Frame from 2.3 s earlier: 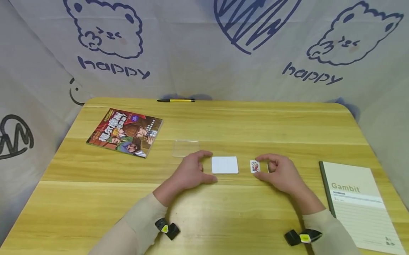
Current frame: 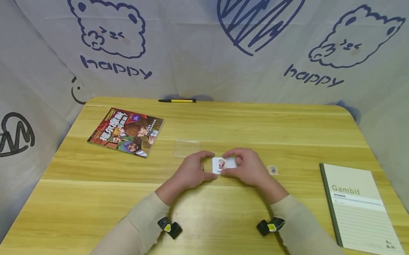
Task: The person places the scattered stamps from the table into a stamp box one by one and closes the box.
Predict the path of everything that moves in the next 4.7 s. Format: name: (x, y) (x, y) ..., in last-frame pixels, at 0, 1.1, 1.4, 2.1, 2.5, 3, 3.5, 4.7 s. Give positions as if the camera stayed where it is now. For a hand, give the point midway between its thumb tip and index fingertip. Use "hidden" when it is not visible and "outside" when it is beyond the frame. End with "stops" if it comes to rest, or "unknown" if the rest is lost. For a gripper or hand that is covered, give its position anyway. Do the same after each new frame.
tan stamp with dark picture: (273, 170) (273, 170) (273, 170) (273, 170) (273, 170) (273, 171) (271, 172) (251, 165)
right hand: (219, 163) (224, 162) (231, 163) (254, 167) (264, 168) (266, 169) (266, 170) (246, 165)

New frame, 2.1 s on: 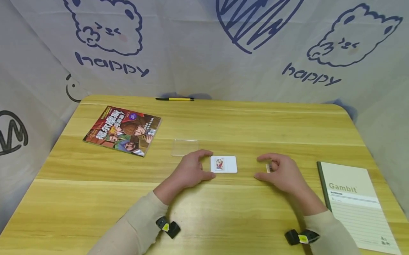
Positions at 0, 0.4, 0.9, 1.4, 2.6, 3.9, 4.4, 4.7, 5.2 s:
tan stamp with dark picture: (270, 167) (270, 167) (271, 170) (270, 170) (249, 164) (232, 164) stops
right hand: (252, 165) (262, 166) (264, 167) (264, 168) (244, 164) (230, 163) stops

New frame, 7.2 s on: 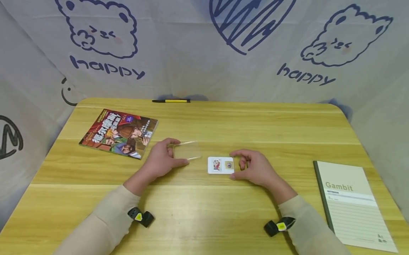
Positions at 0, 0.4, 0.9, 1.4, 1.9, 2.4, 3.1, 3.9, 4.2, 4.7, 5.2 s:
clear plastic box lid: (187, 151) (202, 155) (216, 160) (220, 163) stops
left hand: (184, 150) (197, 155) (212, 159) (215, 161) (216, 162) (211, 163) stops

